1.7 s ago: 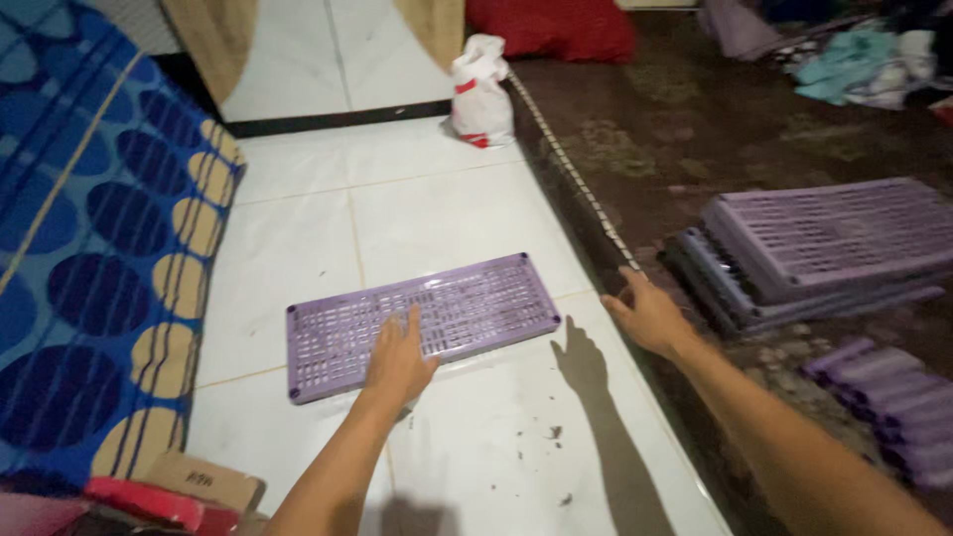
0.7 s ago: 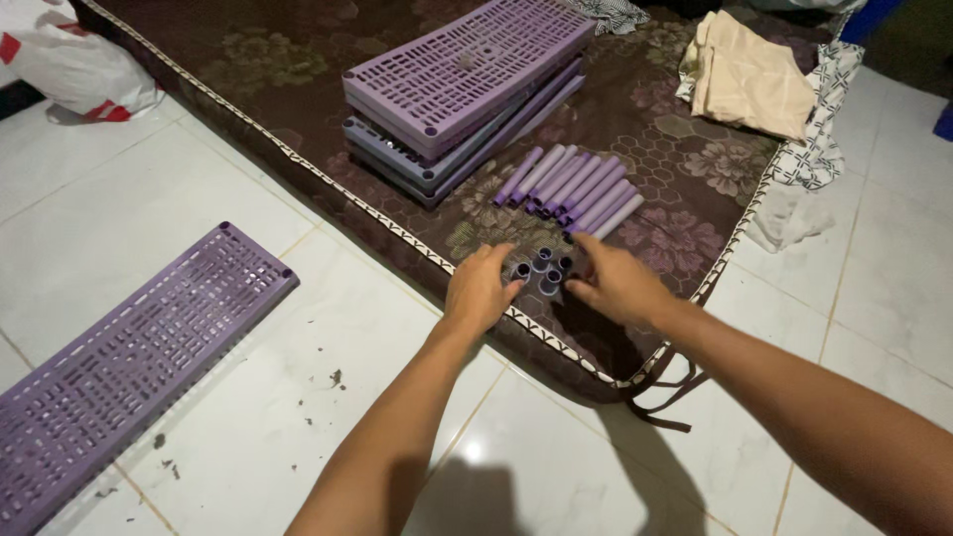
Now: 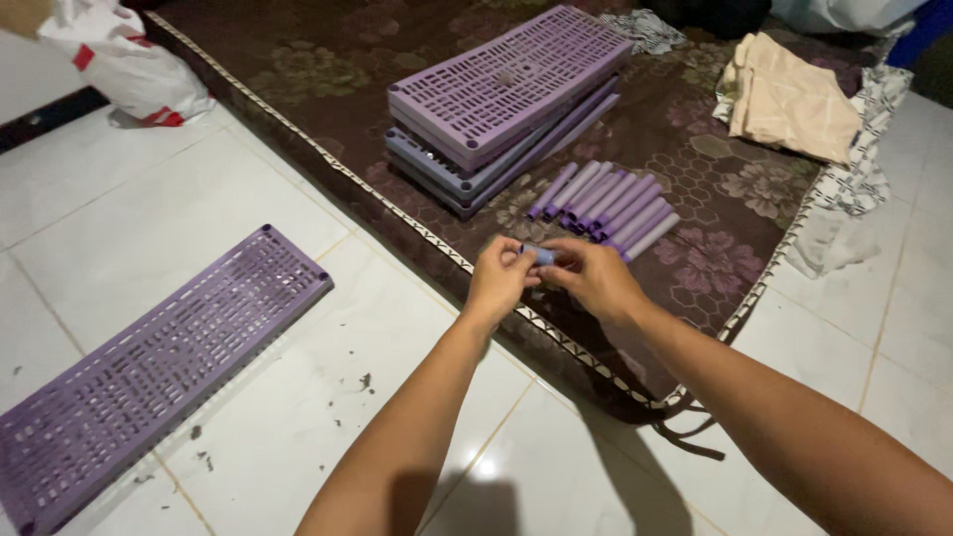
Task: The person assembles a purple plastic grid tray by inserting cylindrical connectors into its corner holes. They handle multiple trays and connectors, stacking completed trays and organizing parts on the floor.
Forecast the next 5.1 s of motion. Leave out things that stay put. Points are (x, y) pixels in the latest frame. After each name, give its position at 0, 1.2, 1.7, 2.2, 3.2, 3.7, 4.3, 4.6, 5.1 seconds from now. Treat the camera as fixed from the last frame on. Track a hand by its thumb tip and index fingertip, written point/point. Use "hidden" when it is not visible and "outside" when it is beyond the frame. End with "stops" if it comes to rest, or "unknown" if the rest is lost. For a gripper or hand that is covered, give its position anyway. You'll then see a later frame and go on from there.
short blue-grey cylindrical connector: (538, 256) (10, 315) (30, 400) (177, 449) (203, 453) (219, 469) stops
short blue-grey cylindrical connector: (591, 296) (591, 296) (591, 296) (591, 296) (591, 296) (591, 296) (591, 296) (604, 291) (497, 256)
left hand: (535, 247)/(530, 245) (36, 332)/(9, 328) (41, 412)/outside (179, 458)/(160, 443) (193, 473)/(188, 450) (345, 354)/(310, 318) (586, 318)/(575, 282) (600, 311)/(599, 282) (500, 284)/(483, 253)
right hand: (546, 273)/(541, 248) (8, 307)/(16, 294) (57, 347)/(68, 325) (212, 452)/(206, 431) (226, 460)/(202, 435) (375, 299)/(370, 261) (612, 291)/(613, 264) (606, 305)/(605, 279) (491, 264)/(506, 253)

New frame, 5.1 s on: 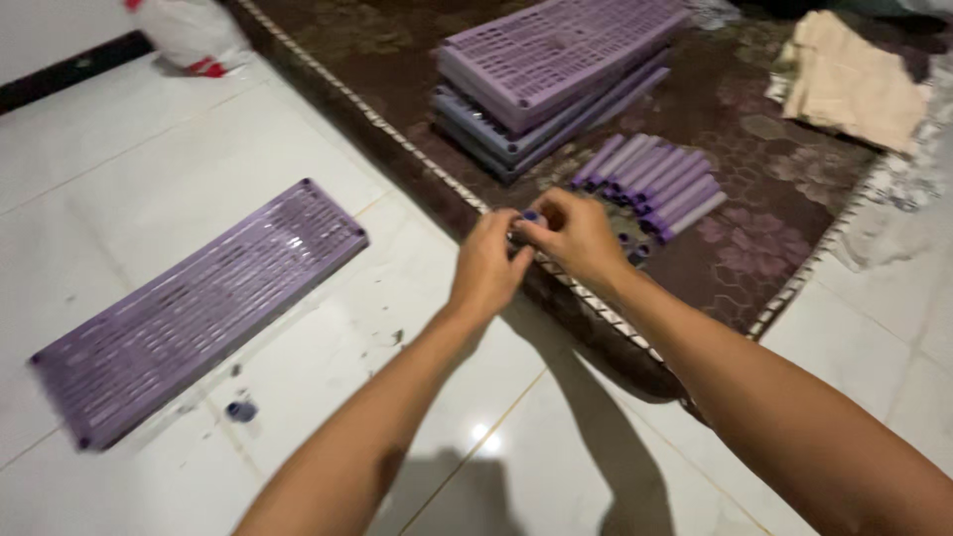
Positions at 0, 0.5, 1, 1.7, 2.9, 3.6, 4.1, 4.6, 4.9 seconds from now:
short blue-grey cylindrical connector: (529, 222) (252, 301) (238, 369) (269, 373) (272, 388) stops
short blue-grey cylindrical connector: (617, 248) (617, 248) (617, 248) (617, 248) (617, 248) (625, 258) (608, 249) (446, 162) (334, 188)
left hand: (531, 248)/(517, 215) (251, 314)/(234, 297) (239, 376)/(225, 363) (268, 378)/(258, 364) (586, 227)/(562, 169) (613, 263)/(635, 225) (599, 243)/(604, 238) (443, 164)/(433, 146) (327, 197)/(309, 172)
right hand: (524, 226)/(539, 217) (272, 341)/(264, 306) (274, 391)/(260, 355) (304, 374)/(298, 342) (603, 200)/(643, 133) (633, 266)/(650, 235) (620, 256)/(625, 227) (459, 170)/(454, 149) (337, 206)/(337, 185)

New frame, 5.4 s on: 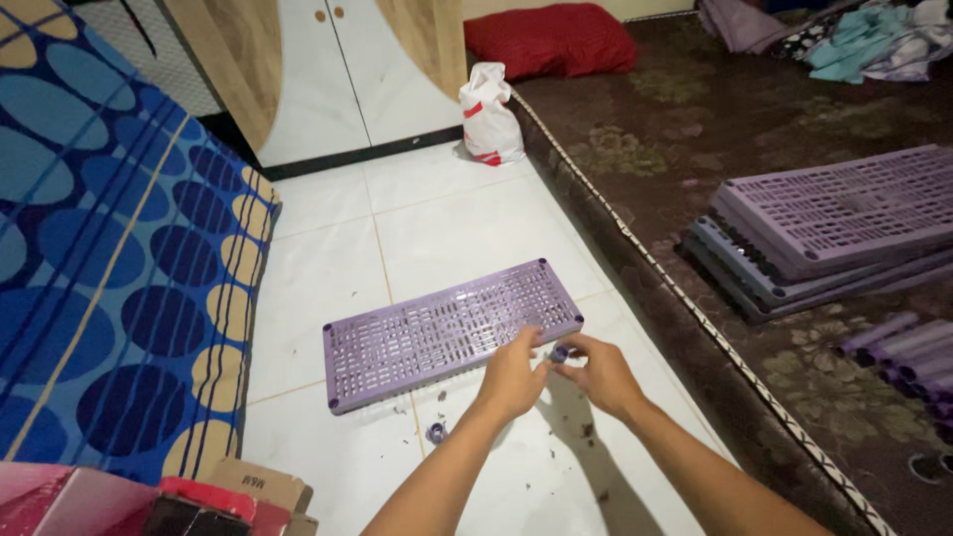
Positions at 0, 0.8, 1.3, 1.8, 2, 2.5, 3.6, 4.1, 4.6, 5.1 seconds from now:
short blue-grey cylindrical connector: (560, 354) (519, 400) (513, 405) stops
short blue-grey cylindrical connector: (931, 466) (931, 466) (931, 466) (931, 466) (931, 466) (931, 466) (674, 340) (514, 358) (536, 394) (543, 397)
left hand: (547, 365)/(538, 332) (467, 412)/(471, 411) (475, 414)/(479, 405) (617, 407)/(608, 364) (707, 435)/(704, 388) (901, 490)/(872, 387) (671, 338)/(663, 343) (509, 344)/(514, 354) (487, 397)/(471, 385) (475, 431)/(474, 409)
right hand: (553, 368)/(558, 348) (519, 404)/(518, 396) (531, 409)/(524, 371) (711, 363)/(720, 330) (835, 409)/(853, 376) (929, 474)/outside (664, 347)/(683, 299) (509, 369)/(516, 347) (537, 402)/(541, 388) (545, 406)/(546, 390)

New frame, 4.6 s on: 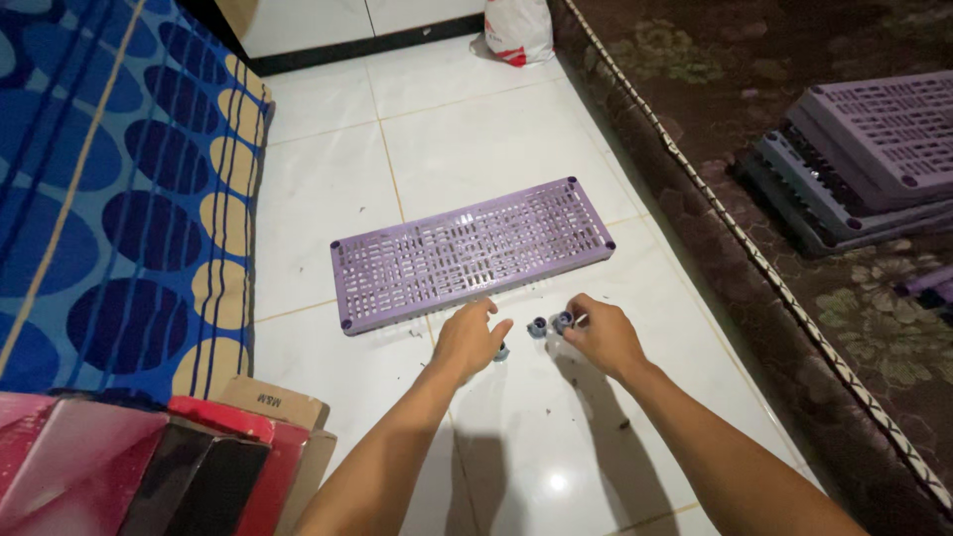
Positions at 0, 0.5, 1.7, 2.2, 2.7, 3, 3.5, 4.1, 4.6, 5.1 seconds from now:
purple plastic grid tray: (471, 255) (471, 255) (471, 255) (471, 255) (471, 255) (471, 255) (471, 255) (437, 215) (396, 206) (423, 143)
left hand: (510, 323)/(493, 309) (495, 356)/(494, 334) (524, 231)/(528, 253) (525, 207)/(553, 199) (504, 319)/(487, 284) (485, 319)/(490, 283) (479, 294)/(468, 262) (537, 255)/(513, 186) (462, 182)/(452, 113) (413, 171)/(387, 92)
right hand: (564, 330)/(570, 316) (570, 334)/(572, 318) (549, 227)/(549, 215) (549, 227)/(536, 194) (570, 259)/(570, 259) (598, 264)/(615, 237) (602, 255)/(624, 237) (582, 179)/(569, 174) (582, 189)/(560, 190) (571, 329)/(575, 299)

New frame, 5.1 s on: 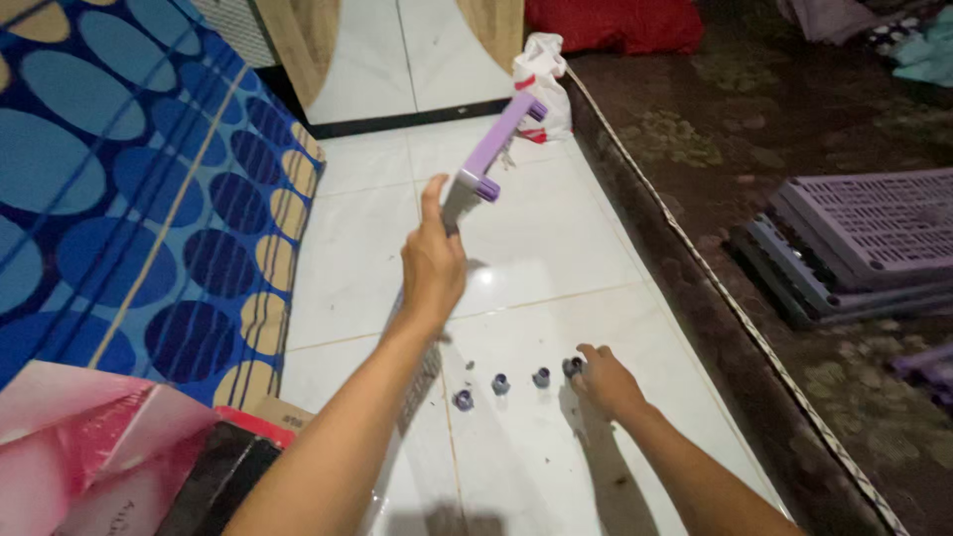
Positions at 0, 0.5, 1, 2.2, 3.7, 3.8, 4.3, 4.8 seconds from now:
purple plastic grid tray: (459, 208) (465, 216) (457, 186) (430, 187) (476, 152) (475, 154) (469, 143) (475, 132)
short blue-grey cylindrical connector: (572, 368) (560, 385) (558, 286) (580, 162) (516, 160) stops
left hand: (451, 231)/(437, 172) (459, 239)/(454, 189) (447, 208)/(438, 163) (397, 168)/(378, 118) (491, 171)/(472, 93) (485, 176)/(468, 103) (483, 166)/(467, 99) (475, 148)/(468, 102)
right hand: (578, 376)/(582, 349) (571, 389)/(563, 384) (563, 290)/(570, 278) (564, 184)/(564, 180) (518, 176)/(519, 151) stops

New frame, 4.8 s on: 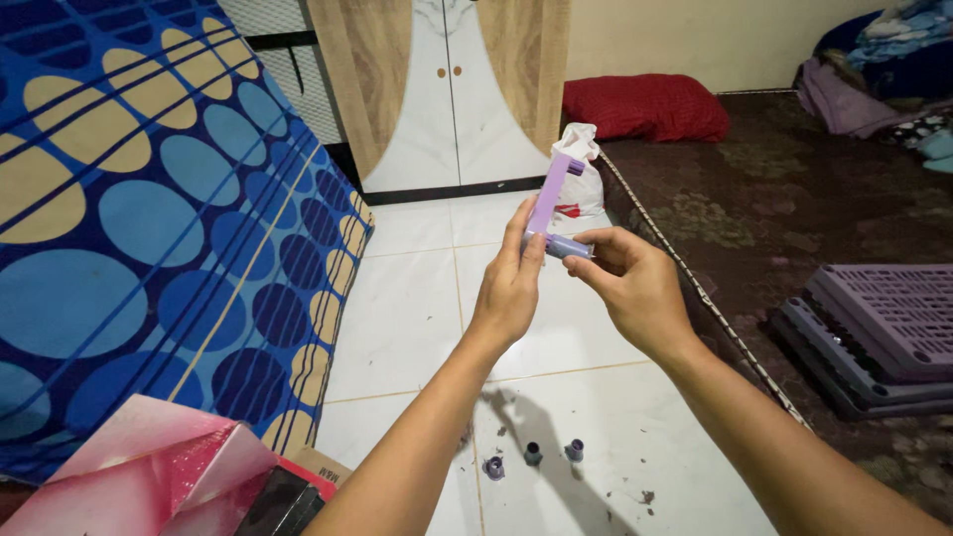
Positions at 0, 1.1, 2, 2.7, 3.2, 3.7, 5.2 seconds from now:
purple plastic grid tray: (538, 223) (535, 224) (535, 223) (531, 226) (531, 227) (534, 230) (528, 289)
short blue-grey cylindrical connector: (567, 249) (564, 245) (561, 247) (554, 250) (548, 247) (550, 248) (508, 256)
left hand: (537, 237)/(531, 198) (536, 233)/(528, 197) (523, 232)/(529, 203) (519, 238)/(527, 209) (523, 242)/(528, 216) (529, 241)/(529, 210) (493, 258)/(503, 213)
right hand: (572, 262)/(576, 245) (568, 256)/(566, 243) (575, 256)/(560, 239) (556, 248)/(563, 249) (558, 235)/(561, 264) (556, 228)/(560, 263) (557, 282)/(543, 271)

